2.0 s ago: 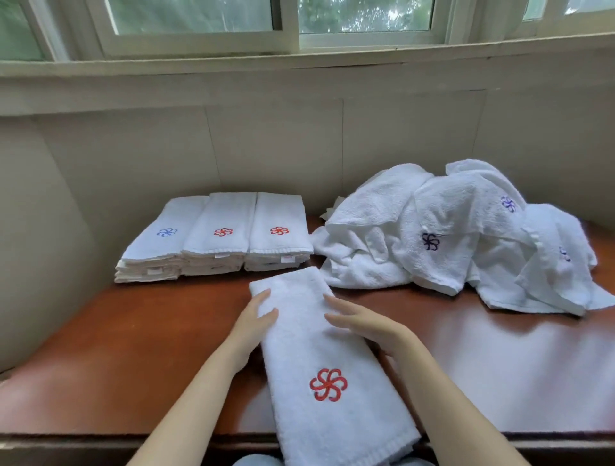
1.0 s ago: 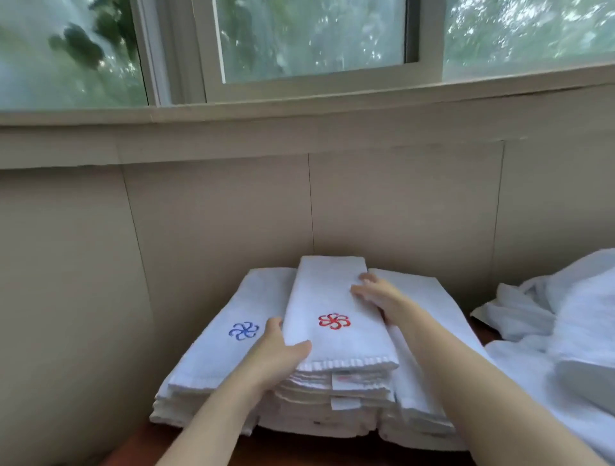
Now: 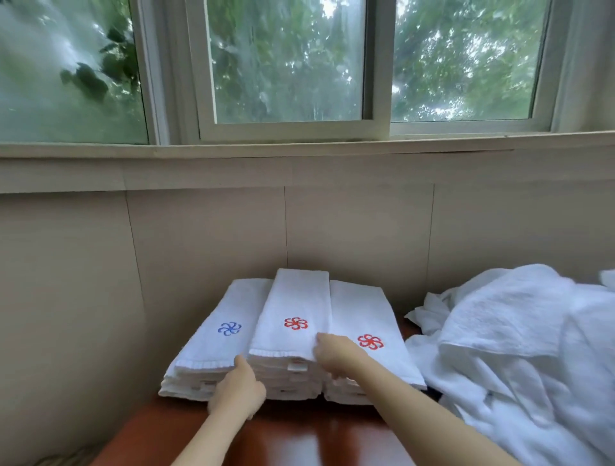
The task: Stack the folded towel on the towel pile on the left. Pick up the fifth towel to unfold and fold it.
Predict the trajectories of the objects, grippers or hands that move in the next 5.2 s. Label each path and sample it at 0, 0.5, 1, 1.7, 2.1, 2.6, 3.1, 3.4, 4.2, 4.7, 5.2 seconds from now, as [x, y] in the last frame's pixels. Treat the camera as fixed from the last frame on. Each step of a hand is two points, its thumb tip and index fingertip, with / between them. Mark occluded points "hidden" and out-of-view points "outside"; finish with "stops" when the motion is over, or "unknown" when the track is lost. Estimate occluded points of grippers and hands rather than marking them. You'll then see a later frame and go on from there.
white towel with purple flower logo: outside outside outside outside outside outside outside outside outside outside [510, 404]
left hand: [248, 383]/[241, 364] [472, 431]/[481, 438] outside/[614, 356] [569, 454]/outside outside outside outside outside outside [265, 422]/[282, 408] [67, 247]/[128, 227]
right hand: [326, 350]/[322, 352] outside outside outside outside outside outside outside outside outside outside

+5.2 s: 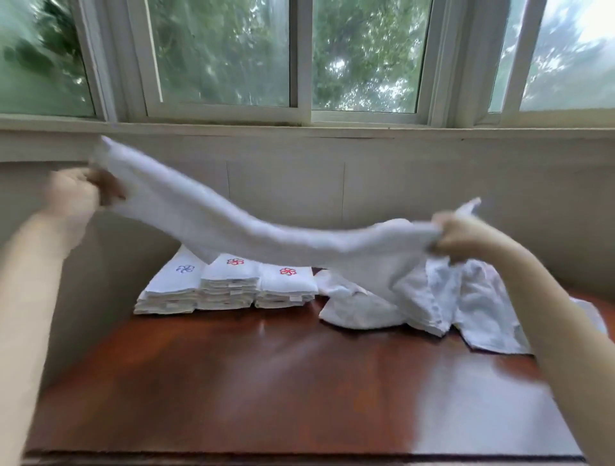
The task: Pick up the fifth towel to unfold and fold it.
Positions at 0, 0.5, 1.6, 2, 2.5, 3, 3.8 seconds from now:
white towel with purple flower logo: [283, 240] [312, 377] [303, 367] [292, 392] [301, 401] [294, 406] [330, 387]
left hand: [95, 195]/[135, 183] [243, 389]/[240, 370] [188, 301]/[195, 297] [154, 365]/[166, 357] [161, 365]/[146, 362] [167, 380]/[170, 371] [398, 386]/[423, 390]
right hand: [431, 248]/[434, 244] [384, 382]/[397, 380] [397, 285]/[396, 273] [403, 341]/[403, 338] [356, 362]/[350, 349] [356, 365]/[345, 361] [460, 321]/[448, 336]

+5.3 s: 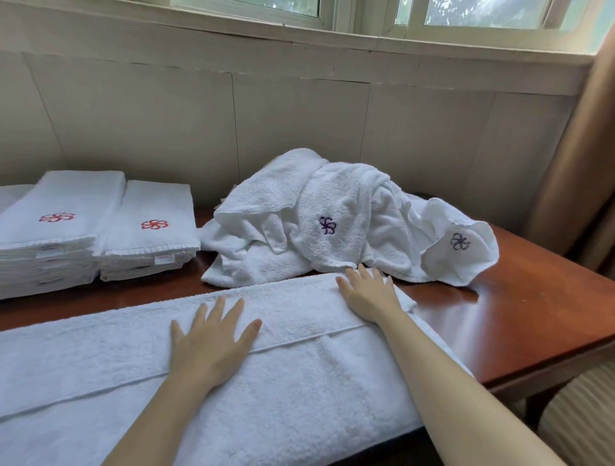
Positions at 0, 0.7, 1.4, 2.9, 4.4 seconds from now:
white towel with purple flower logo: [211, 370] [179, 396] [139, 407] [193, 329] [188, 332]
left hand: [257, 319]/[242, 294] [182, 327]/[172, 302] outside [211, 304]/[197, 294] [209, 333]/[193, 305]
right hand: [338, 279]/[345, 272] [222, 328]/[228, 302] outside [287, 300]/[284, 295] [313, 301]/[316, 288]

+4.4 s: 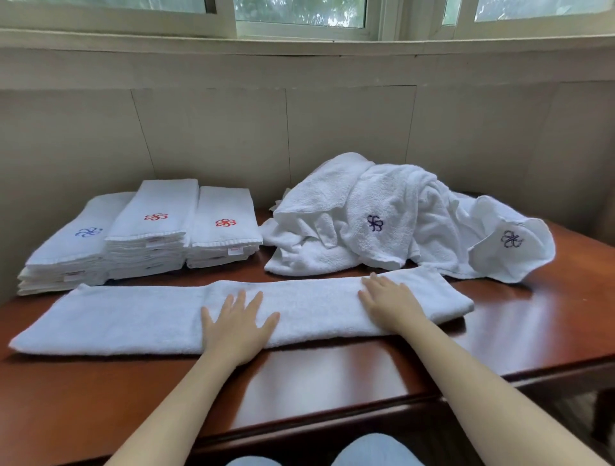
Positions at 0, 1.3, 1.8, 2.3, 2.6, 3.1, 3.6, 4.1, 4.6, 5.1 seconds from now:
white towel with purple flower logo: [255, 312] [251, 315] [286, 312] [292, 308] [339, 306] [358, 301] [354, 305] [331, 296] [286, 342] [291, 364]
left hand: [275, 311]/[260, 288] [229, 296]/[221, 278] [45, 326]/[37, 318] [105, 306]/[77, 316] [235, 314]/[250, 304] [297, 293]/[290, 272] [297, 291]/[258, 289] [225, 283]/[199, 298] [233, 285]/[214, 282] [240, 311]/[237, 320]
right hand: [361, 290]/[364, 280] [394, 286]/[401, 279] [213, 314]/[226, 288] [224, 298]/[227, 288] [302, 253]/[293, 275] [427, 262]/[438, 263] [439, 273]/[442, 265] [379, 278]/[370, 269] [305, 308]/[321, 311] [300, 316]/[305, 316]

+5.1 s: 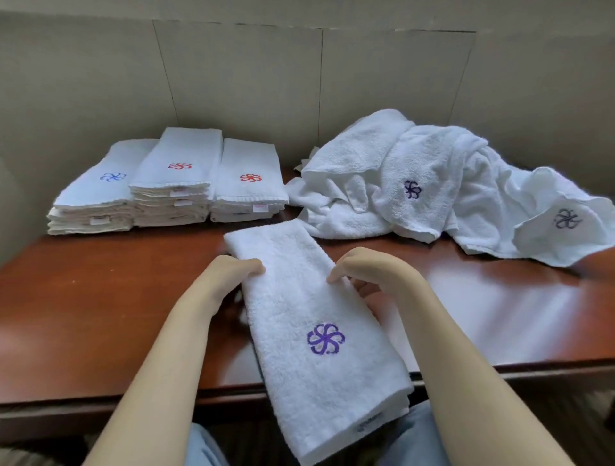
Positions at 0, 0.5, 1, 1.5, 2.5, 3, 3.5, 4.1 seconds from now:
white towel with purple flower logo: [312, 327] [271, 335] [277, 305] [270, 320] [109, 166] [121, 161] [113, 162] [120, 166]
left hand: [265, 270]/[260, 278] [245, 250]/[246, 251] [244, 238]/[242, 218] [241, 266]/[219, 227] [66, 184]/[73, 191] [76, 181]/[69, 164] [76, 193]/[74, 188] [121, 202]/[124, 169]
right hand: [327, 280]/[331, 281] [291, 271]/[301, 277] [303, 213]/[304, 203] [285, 274]/[258, 245] [142, 157]/[144, 153] [149, 147]/[149, 151] [127, 161]/[137, 164] [130, 146]/[156, 138]

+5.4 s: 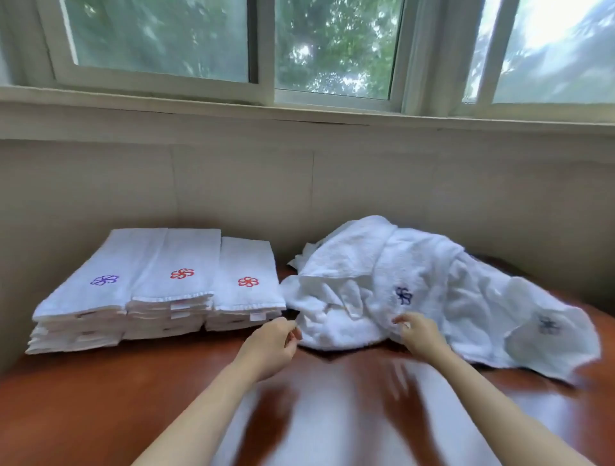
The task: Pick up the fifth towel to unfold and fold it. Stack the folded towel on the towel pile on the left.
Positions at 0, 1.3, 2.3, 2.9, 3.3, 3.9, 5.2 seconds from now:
white towel with dark purple flower logo: [415, 279] [486, 267] [276, 451] outside [269, 387] [262, 449] outside
left hand: [293, 337]/[300, 336] [483, 274]/[508, 236] [33, 438]/[45, 376] [153, 425]/[174, 395] [115, 303]/[114, 309] outside [220, 431]/[200, 456]
right hand: [401, 326]/[392, 323] [520, 250]/[559, 291] [324, 444]/[318, 459] [356, 411]/[355, 397] [379, 270]/[383, 273] [386, 455]/[397, 462] [443, 407]/[437, 395]

